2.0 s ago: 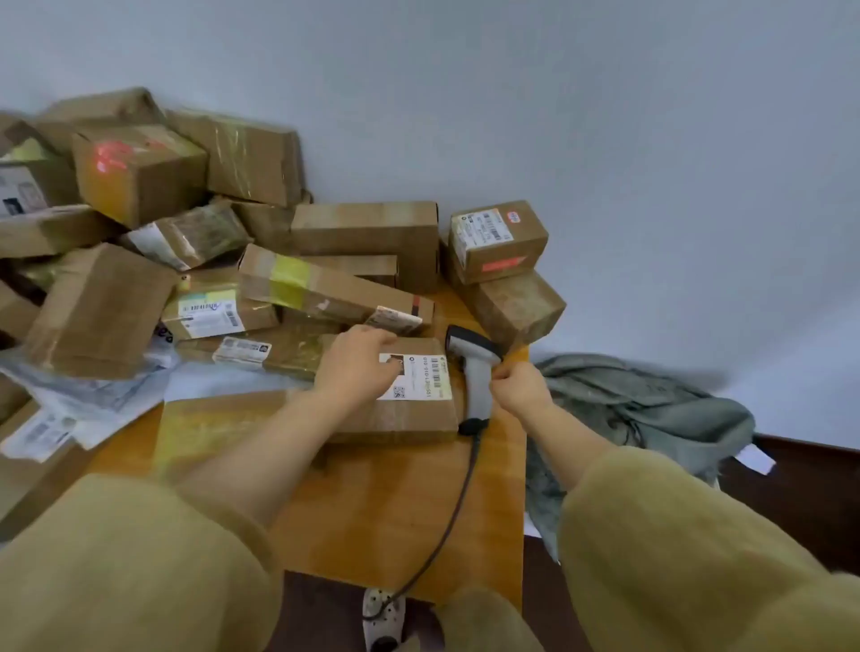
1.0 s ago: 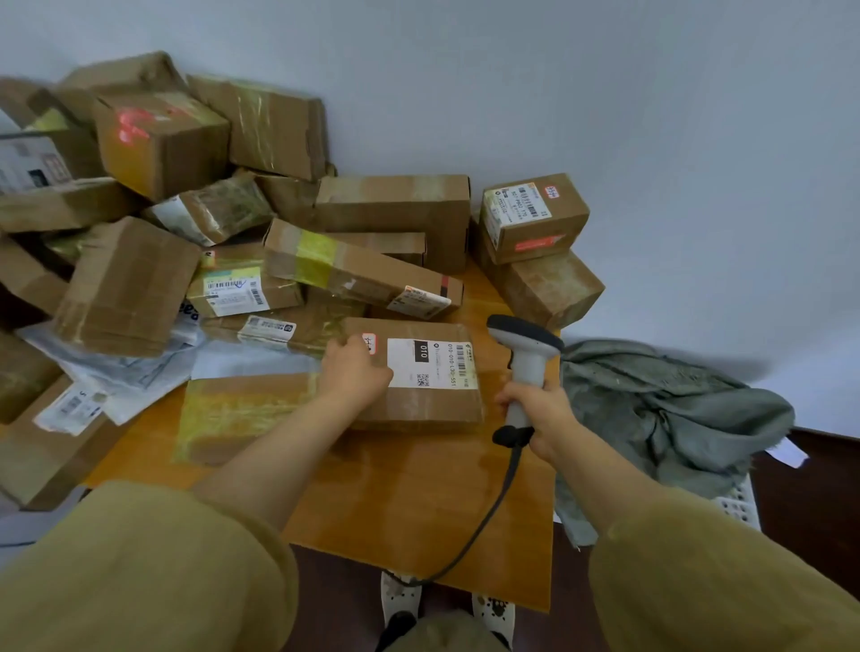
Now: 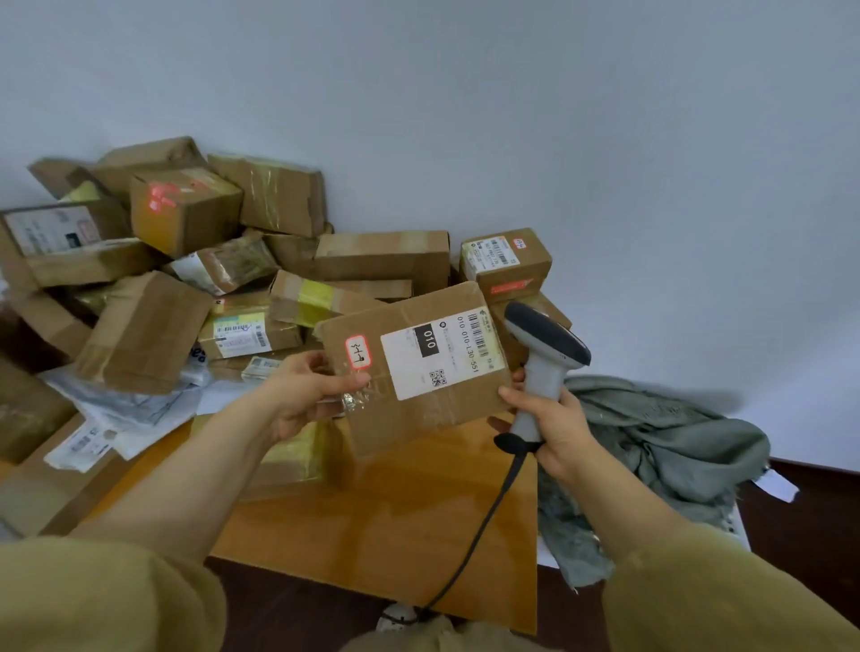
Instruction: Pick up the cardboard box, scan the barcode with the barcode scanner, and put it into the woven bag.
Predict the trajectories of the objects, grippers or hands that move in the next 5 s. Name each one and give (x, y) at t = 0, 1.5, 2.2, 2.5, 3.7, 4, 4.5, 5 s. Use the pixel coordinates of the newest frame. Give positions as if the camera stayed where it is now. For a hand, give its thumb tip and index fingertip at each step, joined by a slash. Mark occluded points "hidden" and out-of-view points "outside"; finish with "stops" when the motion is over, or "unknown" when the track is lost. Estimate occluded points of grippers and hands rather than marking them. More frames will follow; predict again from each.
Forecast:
grey and black barcode scanner: (543, 366) (516, 351) (511, 359) (506, 363) (823, 499) (786, 481) (742, 404) (629, 292)
flat wide cardboard box with 010 label: (417, 366) (380, 301) (387, 306) (396, 311) (621, 475) (619, 459) (628, 461) (628, 461)
left hand: (368, 386)/(356, 361) (359, 328)/(324, 307) (360, 331)/(326, 309) (368, 335)/(336, 312) (694, 472)/(652, 466) (668, 449)/(644, 449) (659, 390)/(642, 369) (509, 279)/(474, 220)
right hand: (496, 392)/(513, 379) (458, 375)/(473, 369) (452, 387)/(468, 381) (450, 388)/(467, 383) (779, 490)/(779, 499) (747, 476)/(750, 481) (707, 404)/(703, 407) (602, 296)/(598, 297)

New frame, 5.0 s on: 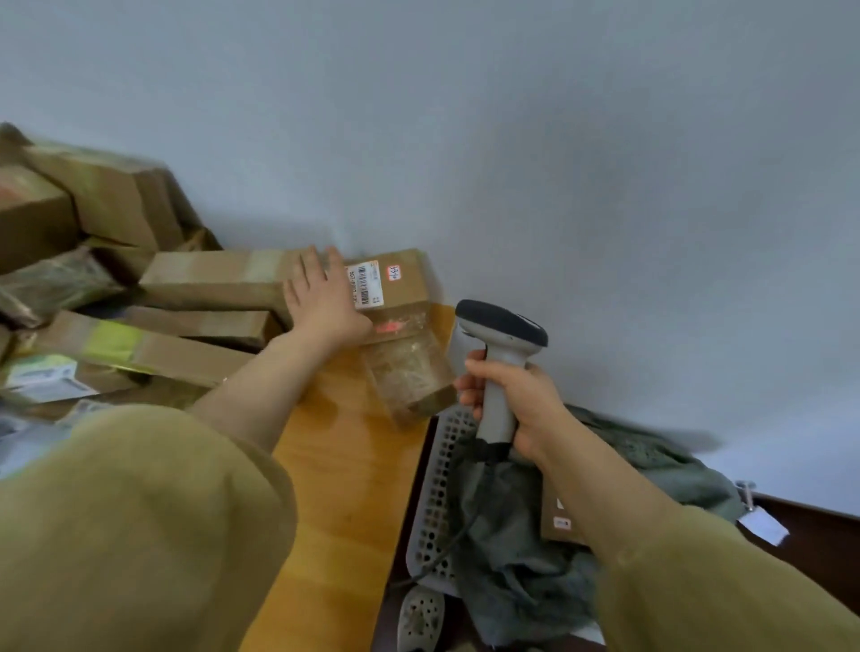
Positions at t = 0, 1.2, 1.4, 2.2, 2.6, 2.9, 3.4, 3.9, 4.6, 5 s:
grey and black barcode scanner: (501, 363) (651, 488) (685, 565) (599, 595) (587, 552) (591, 533) (618, 501) (709, 515) (603, 436) (487, 366)
small cardboard box with red tape strip: (383, 292) (425, 385) (406, 373) (346, 343) (348, 331) (359, 327) (412, 343) (497, 489) (515, 498) (515, 498)
long taped cardboard box with 010 label: (408, 372) (408, 372) (408, 372) (408, 372) (408, 372) (408, 372) (408, 372) (408, 372) (408, 372) (396, 337)
left hand: (371, 323)/(324, 243) (447, 457)/(397, 403) (453, 470)/(356, 380) (361, 439)/(308, 367) (366, 423)/(317, 357) (379, 412)/(333, 355) (446, 419)/(390, 369) (526, 501)/(495, 499) (516, 455)/(524, 427) (385, 370)/(344, 359)
right hand: (464, 366)/(466, 362) (587, 493)/(593, 509) (616, 584)/(612, 577) (525, 639)/(548, 648) (524, 601)/(537, 595) (529, 580)/(543, 577) (557, 537)/(559, 516) (661, 511)/(671, 513) (564, 444)/(570, 442) (450, 376)/(458, 365)

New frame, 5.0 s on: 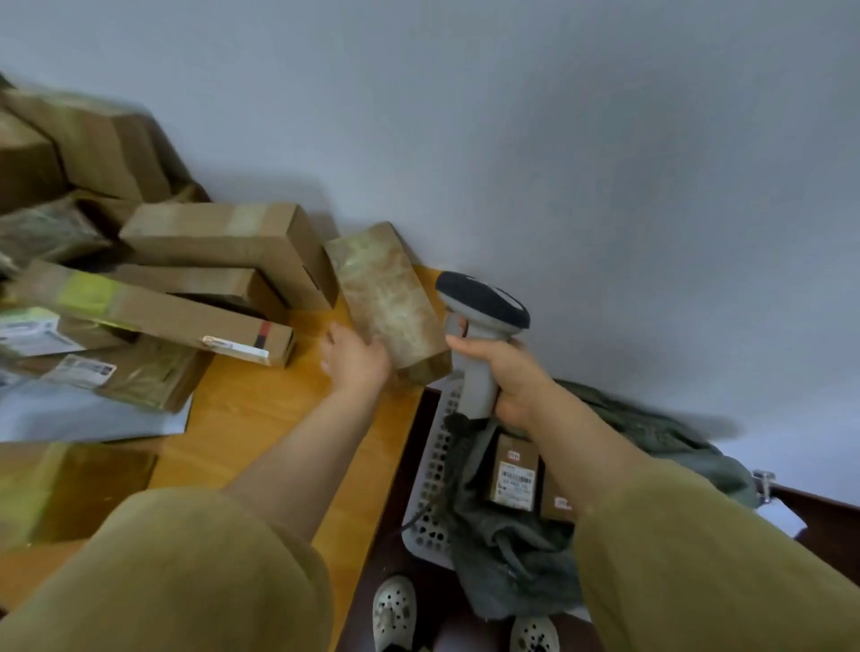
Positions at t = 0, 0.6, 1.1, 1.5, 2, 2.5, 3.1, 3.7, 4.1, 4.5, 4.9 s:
grey and black barcode scanner: (481, 332) (482, 372) (434, 370) (430, 348) (450, 387) (414, 404) (317, 531) (366, 549) (420, 506) (658, 470) (723, 500)
long taped cardboard box with 010 label: (388, 301) (349, 365) (189, 540) (104, 643) (106, 602) (65, 514) (15, 590) (8, 650) outside (506, 599) (657, 479)
left hand: (373, 334)/(331, 322) (366, 372)/(350, 379) (168, 549)/(241, 483) (38, 562)/(141, 523) outside/(121, 429) (21, 424)/(50, 399) (55, 348)/(43, 311) (107, 338)/(82, 315) (135, 360)/(148, 310) (394, 392)/(356, 362) (599, 459)/(507, 392)
right hand: (439, 340)/(451, 331) (427, 406)/(434, 366) (372, 412)/(402, 371) (366, 383)/(390, 341) (392, 395)/(418, 383) (361, 430)/(385, 408) (273, 615)/(296, 624) (322, 617)/(345, 646) (358, 579)/(387, 585) (600, 469)/(602, 459) (680, 488)/(673, 482)

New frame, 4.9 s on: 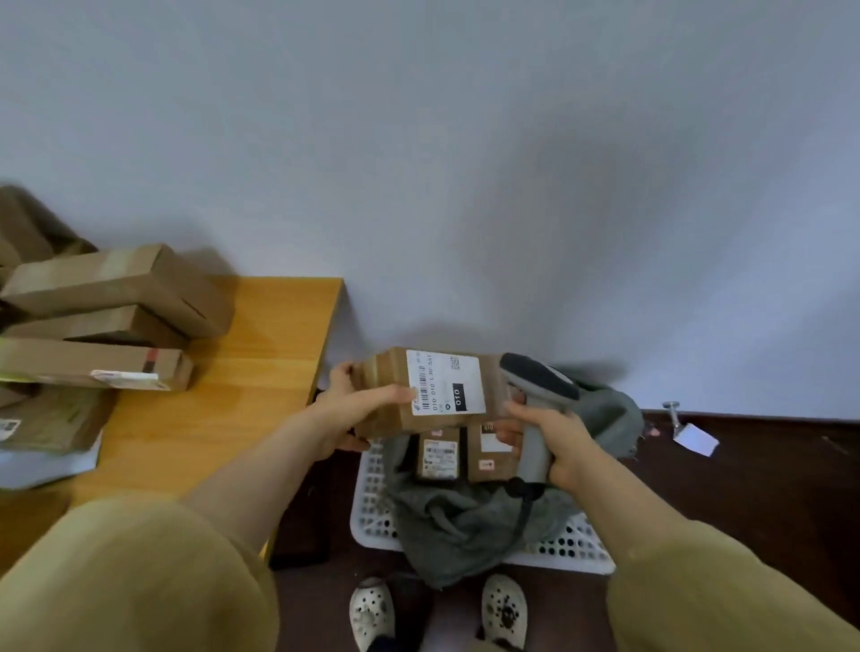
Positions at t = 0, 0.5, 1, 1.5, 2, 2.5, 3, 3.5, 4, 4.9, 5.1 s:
grey and black barcode scanner: (539, 410) (544, 438) (519, 440) (381, 375) (142, 407) (27, 474) outside (96, 428) (140, 459) (178, 497) (173, 496)
long taped cardboard box with 010 label: (430, 391) (480, 419) (481, 429) stops
cardboard box wrapped in yellow tape: (27, 522) (27, 522) (27, 522) (27, 522) (27, 522) outside outside outside outside outside outside
left hand: (419, 394)/(365, 363) (471, 446)/(431, 386) (454, 443)/(414, 394) (293, 398)/(255, 358) outside outside outside outside outside outside outside
right hand: (502, 408)/(507, 407) (517, 431)/(521, 431) (491, 436)/(496, 437) (345, 386)/(345, 393) (101, 437)/(106, 437) outside outside (25, 473)/(78, 431) (100, 522)/(117, 499) (195, 556)/(202, 554) (189, 555)/(189, 545)

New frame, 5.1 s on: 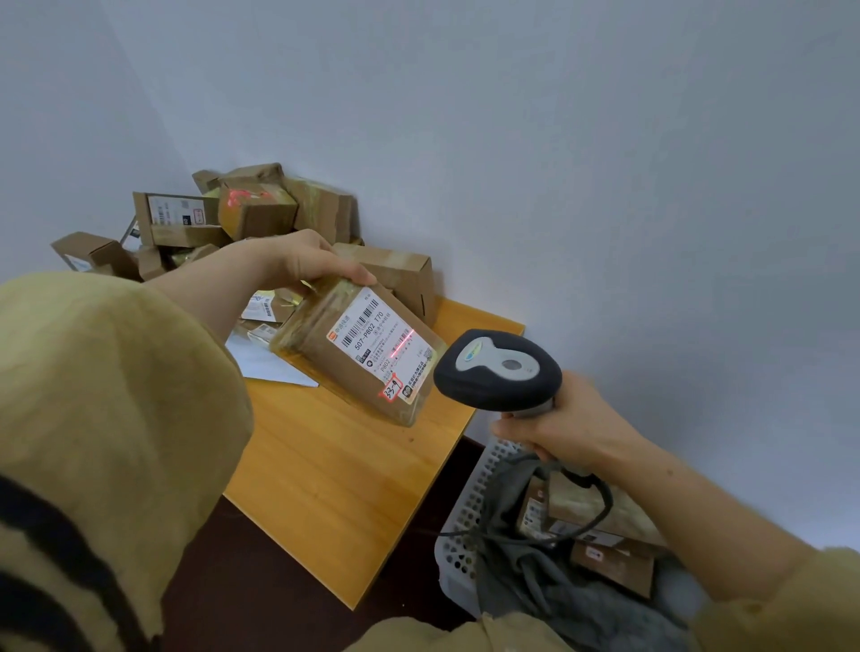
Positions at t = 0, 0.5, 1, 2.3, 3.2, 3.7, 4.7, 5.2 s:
grey and black barcode scanner: (505, 386) (523, 375) (730, 473) (752, 645) outside (821, 609) (625, 392) (466, 334)
cardboard box wrapped in yellow tape: (361, 347) (374, 344) (543, 445) (711, 547) (727, 570) (679, 598) stops
left hand: (381, 286)/(355, 289) (395, 286)/(371, 291) (564, 395)/(540, 412) (776, 532)/(751, 503) (772, 579)/(750, 554) (708, 573)/(706, 579) (515, 387)/(501, 348) (349, 316)/(361, 285)
right hand: (496, 426)/(506, 417) (507, 414)/(511, 405) (686, 460)/(686, 463) (724, 626)/(731, 638) (850, 579)/outside (772, 591)/(785, 583) (591, 408)/(589, 394) (439, 352)/(440, 343)

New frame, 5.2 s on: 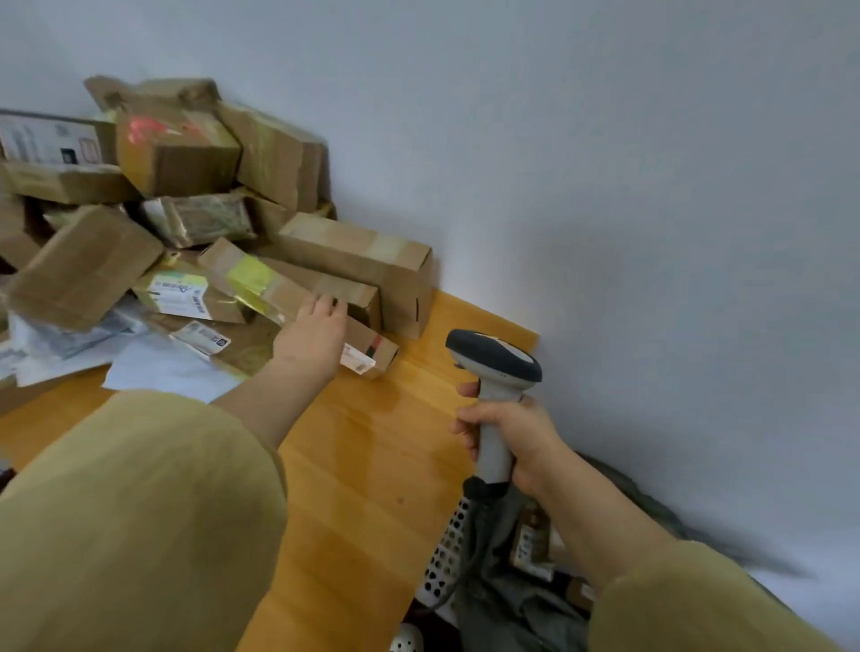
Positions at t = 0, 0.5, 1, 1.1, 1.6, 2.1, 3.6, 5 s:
grey and black barcode scanner: (494, 390) (510, 397) (642, 490) (661, 511) (738, 573) (782, 589) outside outside
narrow cardboard box with yellow tape band: (296, 305) (321, 338) (422, 492) (444, 508) (473, 555) (509, 531) (815, 560) (711, 637)
left hand: (318, 335)/(335, 288) (349, 352)/(339, 308) (409, 411)/(417, 397) (438, 423)/(431, 396) (471, 435)/(468, 414) (505, 420)/(498, 397) (687, 487)/(676, 455) (650, 633)/(662, 589)
right hand: (456, 416)/(455, 397) (467, 425)/(467, 404) (592, 540)/(592, 503) (614, 567)/(615, 531) (685, 628)/(711, 620) (719, 634)/(751, 635) (839, 623)/(841, 610) outside

